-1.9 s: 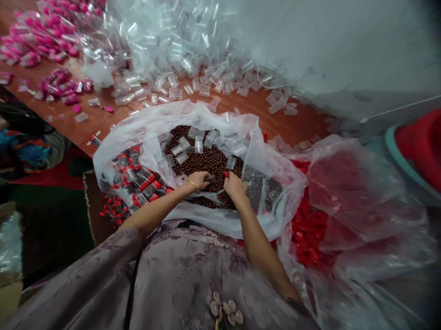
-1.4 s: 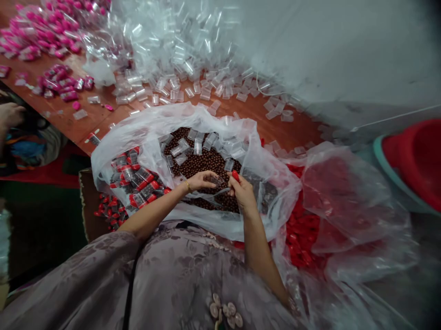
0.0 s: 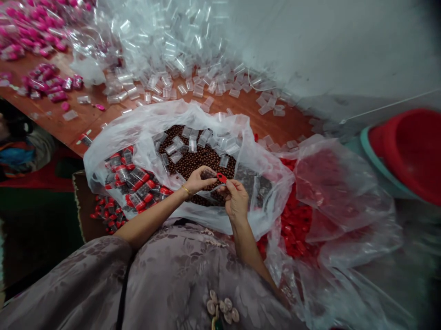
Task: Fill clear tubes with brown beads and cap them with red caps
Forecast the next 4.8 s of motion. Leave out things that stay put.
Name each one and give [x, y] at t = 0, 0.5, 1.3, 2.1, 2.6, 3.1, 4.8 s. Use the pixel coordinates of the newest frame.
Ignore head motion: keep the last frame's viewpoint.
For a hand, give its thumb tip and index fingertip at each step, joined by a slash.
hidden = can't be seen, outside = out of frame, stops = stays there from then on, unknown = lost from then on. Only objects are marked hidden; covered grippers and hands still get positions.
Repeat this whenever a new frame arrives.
clear plastic tube: [209, 175] [209, 176] [214, 185] [215, 188] [214, 193] [206, 199] hidden
red cap: [221, 178] [222, 176] [219, 183] [223, 188] [221, 192] [212, 199] hidden
left hand: [220, 182]/[214, 175] [220, 184]/[213, 178] [219, 194]/[218, 191] [221, 199]/[222, 194] [216, 198]/[215, 198] [206, 205]/[207, 203] [214, 168]/[212, 165]
right hand: [226, 182]/[228, 182] [223, 184]/[222, 175] [222, 191]/[216, 181] [241, 176]/[225, 181] [233, 172]/[209, 168] [225, 180]/[205, 174] [292, 213]/[285, 214]

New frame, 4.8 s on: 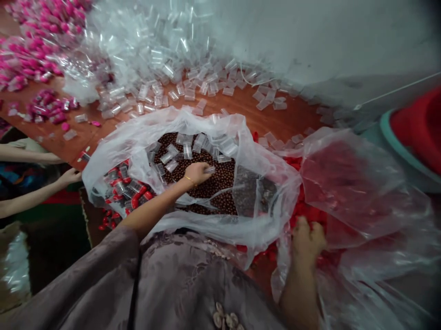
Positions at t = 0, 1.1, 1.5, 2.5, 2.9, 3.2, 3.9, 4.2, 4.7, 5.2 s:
clear plastic tube: [209, 170] [212, 177] [212, 183] [217, 191] [216, 192] [215, 194] [214, 212] [184, 204] hidden hidden
red cap: hidden [239, 175] [231, 179] [225, 186] [223, 189] [222, 194] [221, 213] [190, 204] hidden hidden
left hand: [211, 174]/[209, 172] [216, 186]/[217, 176] [214, 190]/[215, 182] [224, 200]/[223, 192] [224, 201]/[222, 194] [222, 207]/[220, 202] [218, 221]/[217, 219] [188, 209]/[186, 208] [182, 182]/[184, 179] [211, 163]/[213, 164]
right hand: [301, 220]/[294, 220] [236, 181]/[230, 181] [232, 182]/[226, 180] [232, 193]/[227, 182] [227, 199]/[222, 186] [230, 200]/[223, 192] [233, 190]/[219, 179] [275, 202]/[269, 194] [291, 220]/[296, 219] [298, 221]/[295, 221]

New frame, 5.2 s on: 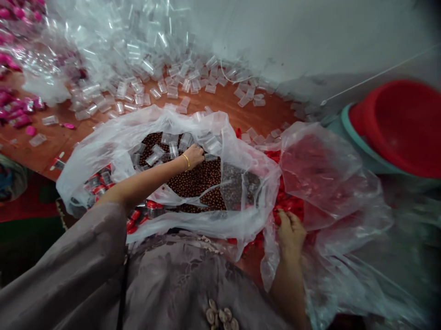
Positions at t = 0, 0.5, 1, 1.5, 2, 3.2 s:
clear plastic tube: [203, 154] [187, 177] [201, 180] [202, 183] [203, 190] [202, 203]
red cap: hidden [211, 168] [217, 177] [214, 181] [215, 183] [209, 204]
left hand: [197, 162]/[200, 163] [189, 177]/[187, 178] [202, 185]/[202, 178] [202, 190]/[205, 181] [205, 197]/[205, 186] [205, 213]/[206, 211]
right hand: [279, 211]/[277, 210] [207, 172]/[207, 168] [219, 174]/[216, 173] [219, 182]/[223, 181] [215, 188]/[212, 181] [217, 192]/[206, 196]

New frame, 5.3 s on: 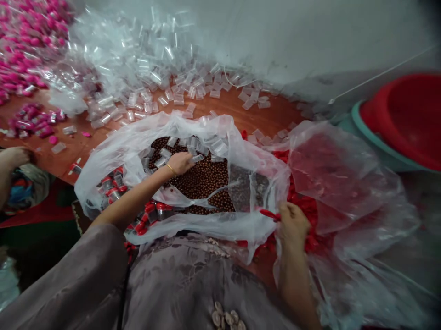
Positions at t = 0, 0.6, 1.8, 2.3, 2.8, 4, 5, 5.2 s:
clear plastic tube: [196, 159] [196, 185] [189, 178] [206, 177] [199, 181] [197, 192] [205, 202] [209, 204]
red cap: hidden [204, 194] [213, 189] [211, 193] [216, 198] [222, 190] [214, 199] [217, 201]
left hand: [194, 165]/[191, 162] [198, 188]/[192, 193] [191, 181]/[187, 184] [204, 181]/[206, 179] [203, 188]/[204, 182] [202, 198]/[201, 192] [213, 209]/[210, 207] [219, 213]/[218, 208]

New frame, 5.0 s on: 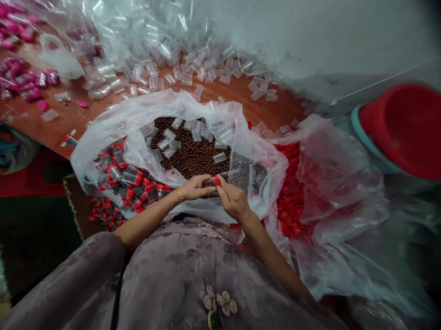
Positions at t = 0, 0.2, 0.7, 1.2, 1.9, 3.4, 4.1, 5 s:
red cap: [218, 182] [221, 183] [222, 202] [146, 177] hidden hidden hidden hidden
clear plastic tube: hidden hidden hidden hidden [222, 156] [210, 166] [215, 172] [217, 179]
red cap: hidden hidden hidden hidden hidden [232, 165] [223, 169] [226, 176]
left hand: [217, 190]/[213, 189] [224, 194]/[221, 191] [225, 212]/[219, 208] [154, 182]/[149, 180] [224, 160]/[219, 155] [211, 172]/[211, 165] [218, 176]/[216, 171] [225, 192]/[221, 183]
right hand: [219, 188]/[212, 177] [233, 178]/[219, 176] [221, 177]/[208, 168] [275, 189]/[271, 184] unknown

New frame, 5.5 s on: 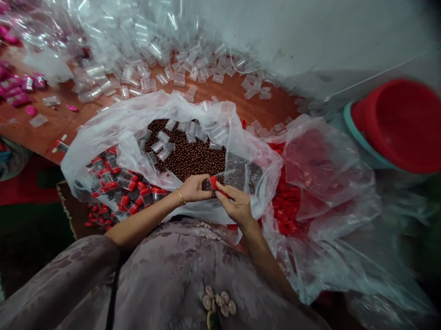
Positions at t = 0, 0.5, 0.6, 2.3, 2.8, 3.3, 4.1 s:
clear plastic tube: [207, 184] [206, 187] [206, 187] [122, 184] hidden hidden hidden
red cap: [214, 183] [214, 185] [213, 185] [127, 187] hidden hidden hidden
clear plastic tube: hidden hidden hidden hidden [158, 150] [176, 152] [180, 162]
red cap: hidden hidden hidden hidden hidden [269, 209] [217, 161]
left hand: [213, 193]/[210, 189] [211, 196]/[212, 193] [210, 196]/[210, 193] [131, 189]/[125, 186] [160, 162]/[161, 158] [173, 156]/[179, 151] [182, 165]/[179, 166]
right hand: [218, 193]/[213, 184] [219, 194]/[215, 182] [218, 196]/[214, 183] [288, 197]/[286, 192] [276, 190]/[276, 193] [274, 198]/[272, 200] [216, 165]/[214, 166]

